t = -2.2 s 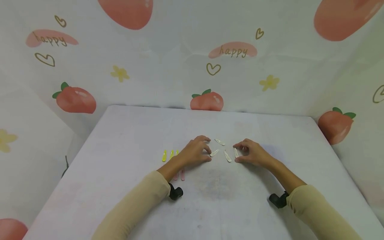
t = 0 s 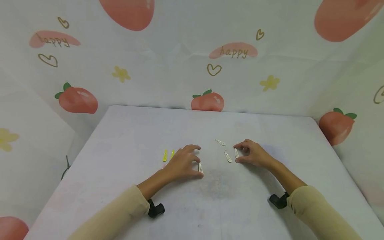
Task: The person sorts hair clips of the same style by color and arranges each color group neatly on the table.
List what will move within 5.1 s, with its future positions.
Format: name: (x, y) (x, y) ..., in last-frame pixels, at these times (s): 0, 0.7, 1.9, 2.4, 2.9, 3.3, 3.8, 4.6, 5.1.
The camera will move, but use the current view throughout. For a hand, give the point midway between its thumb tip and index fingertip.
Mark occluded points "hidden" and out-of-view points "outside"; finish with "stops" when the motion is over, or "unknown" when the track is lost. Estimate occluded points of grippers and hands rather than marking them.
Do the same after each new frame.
white snap hair clip: (200, 168) (194, 173) stops
white snap hair clip: (236, 153) (225, 157) (201, 174) stops
white snap hair clip: (228, 156) (228, 156) (228, 156) (228, 156) (227, 158) (213, 169) (209, 174) stops
left hand: (200, 171) (193, 176) stops
right hand: (234, 155) (222, 161) (203, 171) (225, 159) (223, 161) (210, 172) (205, 177) (224, 149) (219, 144)

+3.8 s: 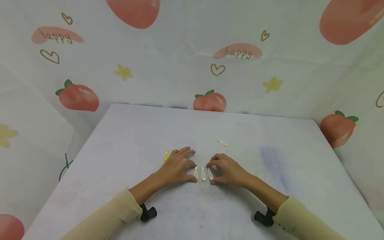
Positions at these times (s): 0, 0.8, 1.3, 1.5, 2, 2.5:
white snap hair clip: (222, 143) (222, 143) (223, 143) (222, 143) (221, 157) (218, 173)
right hand: (207, 177) (226, 150) (221, 145) (220, 144) (219, 159) (214, 175)

